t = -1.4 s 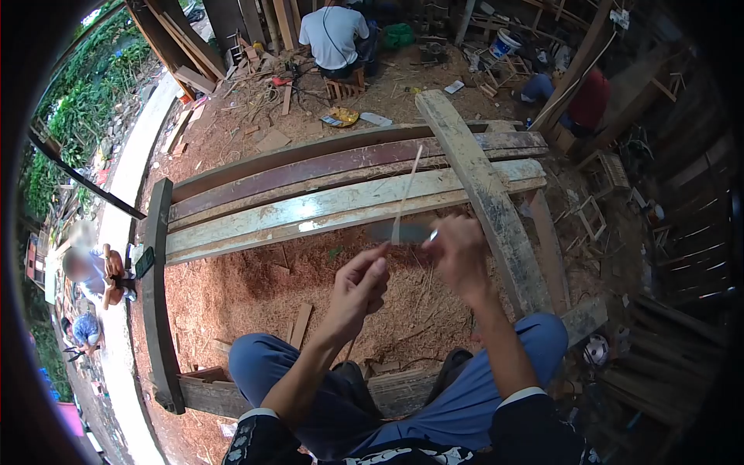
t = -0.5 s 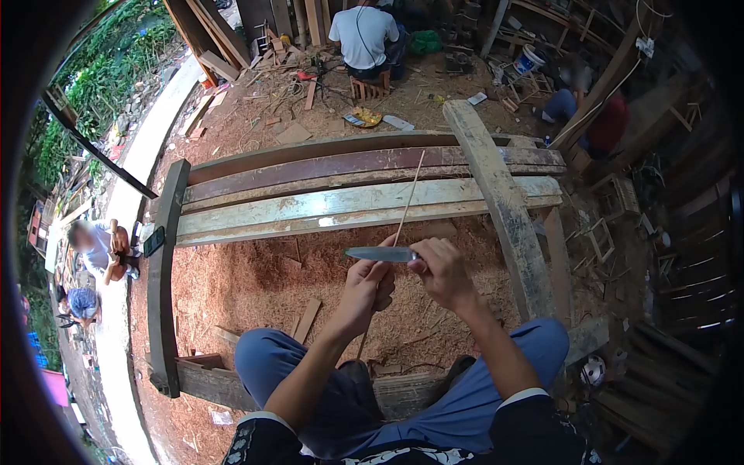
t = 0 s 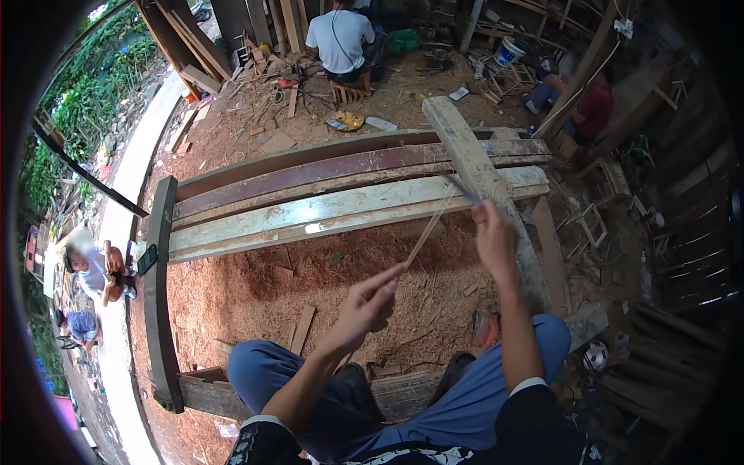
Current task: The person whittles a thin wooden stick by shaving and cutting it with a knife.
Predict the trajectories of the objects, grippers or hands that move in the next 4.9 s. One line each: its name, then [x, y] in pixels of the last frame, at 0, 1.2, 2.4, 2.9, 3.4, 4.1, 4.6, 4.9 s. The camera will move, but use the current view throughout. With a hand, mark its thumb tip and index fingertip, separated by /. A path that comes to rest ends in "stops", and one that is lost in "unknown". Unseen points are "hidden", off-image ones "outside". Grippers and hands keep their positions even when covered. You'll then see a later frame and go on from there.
thin wooden stick: [395, 277] [368, 319] [364, 193] [360, 178] [412, 181] [412, 221] [396, 217] [386, 243]
knife with dark handle: [471, 198] [404, 236] [398, 244] [402, 245] [392, 255] [436, 221] [417, 235] [410, 241]
left hand: [394, 284]/[403, 264] [386, 277]/[393, 261] [386, 255]/[388, 250] [372, 253]/[380, 252] [385, 262]/[394, 254] [392, 277]/[401, 263] [376, 261]/[389, 254] [378, 263]/[391, 259]
right hand: [476, 207]/[481, 210] [420, 243]/[417, 225] [397, 270]/[398, 275] [401, 259]/[402, 255] [399, 265]/[412, 257] [436, 232]/[455, 227] [419, 245]/[438, 234] [415, 250]/[432, 238]

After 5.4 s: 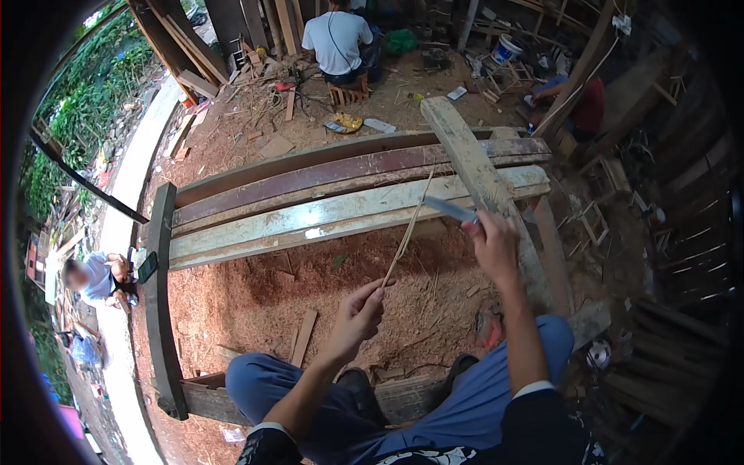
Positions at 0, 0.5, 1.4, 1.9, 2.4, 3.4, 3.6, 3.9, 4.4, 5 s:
thin wooden stick: [387, 278] [362, 270] [380, 263] [378, 262] [389, 268] [393, 271] [401, 275] [399, 273] [398, 272] [366, 263]
knife with dark handle: [460, 214] [415, 239] [417, 252] [415, 248] [423, 246] [422, 236] [430, 240] [424, 237] [437, 230] [420, 233]
left hand: [383, 291]/[395, 281] [360, 253]/[378, 253] [381, 265]/[389, 275] [380, 264]/[389, 272] [392, 272]/[400, 278] [396, 274]/[405, 281] [408, 277]/[412, 285] [404, 275]/[409, 284] [403, 276]/[408, 285] [367, 255]/[381, 260]
right hand: [465, 223]/[478, 220] [418, 257]/[435, 248] [419, 262]/[423, 257] [409, 259]/[415, 259] [424, 253]/[424, 249] [417, 248]/[417, 248] [433, 239]/[433, 238] [418, 244]/[418, 247] [442, 235]/[438, 230] [412, 243]/[420, 254]

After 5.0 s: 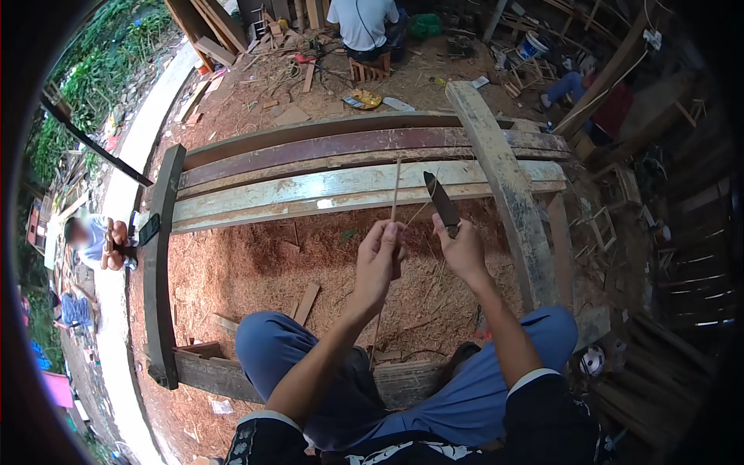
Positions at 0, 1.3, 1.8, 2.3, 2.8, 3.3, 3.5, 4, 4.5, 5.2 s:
thin wooden stick: [391, 232] [355, 227] [398, 245] [457, 233] [415, 245] [426, 254] [431, 258] [447, 254] [431, 251] [433, 241]
knife with dark handle: [445, 209] [384, 184] [434, 201] [463, 181] [414, 265] [420, 281] [427, 291] [447, 282] [442, 270] [470, 197]
left hand: [393, 224]/[405, 231] [346, 197]/[362, 185] [396, 224]/[403, 214] [454, 229]/[452, 214] [415, 266]/[420, 261] [418, 275]/[423, 266] [417, 281]/[424, 273] [434, 280]/[439, 272] [418, 280]/[426, 267] [428, 252]/[435, 233]
right hand: [436, 218]/[442, 231] [387, 214]/[404, 207] [448, 220]/[453, 221] [481, 196]/[479, 194] [434, 268]/[439, 256] [437, 290]/[444, 274] [445, 296]/[448, 276] [464, 286]/[472, 267] [458, 276]/[468, 260] [485, 212]/[505, 204]

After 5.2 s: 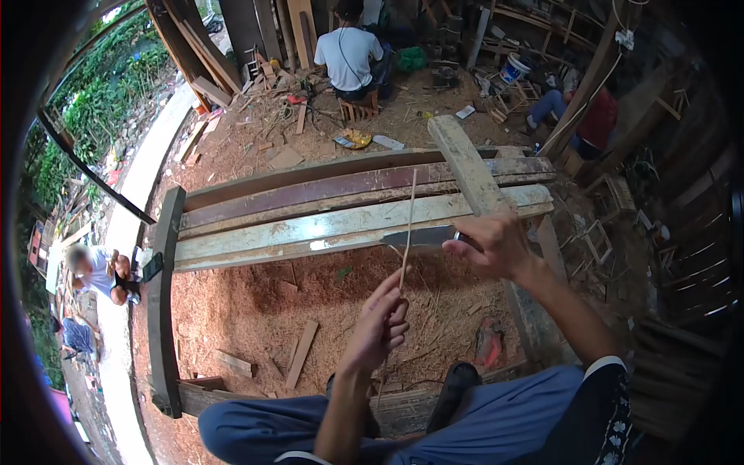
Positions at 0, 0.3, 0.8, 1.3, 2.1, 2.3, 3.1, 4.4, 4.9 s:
thin wooden stick: [402, 279] [387, 273] [383, 289] [383, 283] [384, 302] [376, 296] [404, 298] [414, 288] [419, 288]
knife with dark handle: [434, 236] [423, 244] [394, 295] [417, 273] [489, 224] [462, 242] [490, 220] [403, 302] [415, 301]
left hand: [396, 289]/[406, 271] [386, 279]/[394, 258] [368, 307]/[376, 308] [380, 294]/[389, 289] [377, 310]/[387, 302] [373, 302]/[380, 293] [394, 305]/[405, 291] [399, 314]/[406, 291] [409, 315]/[415, 292]
right hand: [448, 249]/[469, 239] [434, 261]/[447, 252] [409, 305]/[426, 295] [425, 287]/[441, 279] [494, 240]/[504, 250] [472, 255]/[484, 257] [495, 234]/[502, 238] [417, 311]/[426, 299] [427, 311]/[439, 295]

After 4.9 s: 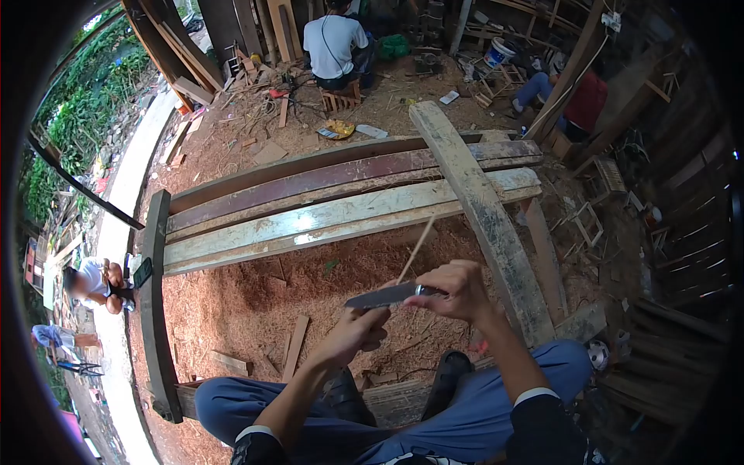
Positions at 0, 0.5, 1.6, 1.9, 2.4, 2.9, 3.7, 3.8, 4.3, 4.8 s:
thin wooden stick: [399, 280] [383, 279] [389, 296] [397, 283] [393, 295] [380, 294] [387, 298] [396, 278] [381, 290] [385, 290]
knife with dark handle: [395, 294] [408, 265] [416, 257] [388, 297] [424, 254] [425, 248] [413, 257] [387, 288] [426, 244] [433, 247]
left hand: [389, 309]/[395, 285] [376, 297]/[386, 282] [383, 311]/[392, 292] [381, 311]/[389, 295] [388, 307]/[399, 292] [377, 306]/[389, 298] [382, 311]/[385, 299] [381, 309]/[383, 296] stops
right hand: [408, 304]/[420, 287] [416, 277]/[433, 271] [423, 270]/[441, 264] [412, 285]/[432, 280] [428, 276]/[456, 273] [430, 260]/[458, 263] [418, 271]/[447, 272] [404, 292]/[439, 288] [425, 270]/[443, 272] [429, 254]/[440, 254]

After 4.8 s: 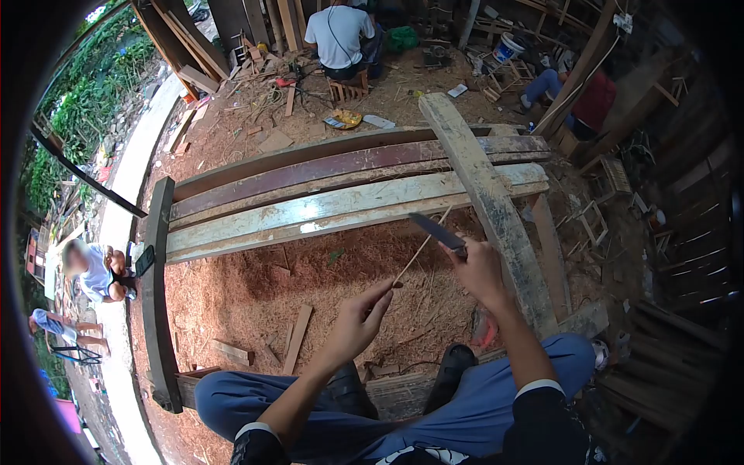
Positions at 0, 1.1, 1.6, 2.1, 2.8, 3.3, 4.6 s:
thin wooden stick: [396, 280] [387, 285] [382, 287] [394, 285] [394, 279] [397, 271] [346, 269]
knife with dark handle: [445, 237] [442, 227] [414, 259] [432, 252] [460, 225] [434, 225] [422, 219]
left hand: [389, 296]/[393, 281] [389, 294]/[387, 282] [391, 293]/[395, 274] [393, 296]/[400, 278] [390, 288]/[395, 272] [389, 288]/[393, 267] [346, 256]/[357, 242]
right hand: [441, 244]/[451, 245] [431, 242]/[435, 248] [411, 273]/[417, 272] [422, 272]/[431, 276] [436, 259]/[450, 272] [419, 252]/[422, 252] [424, 258]/[438, 231]

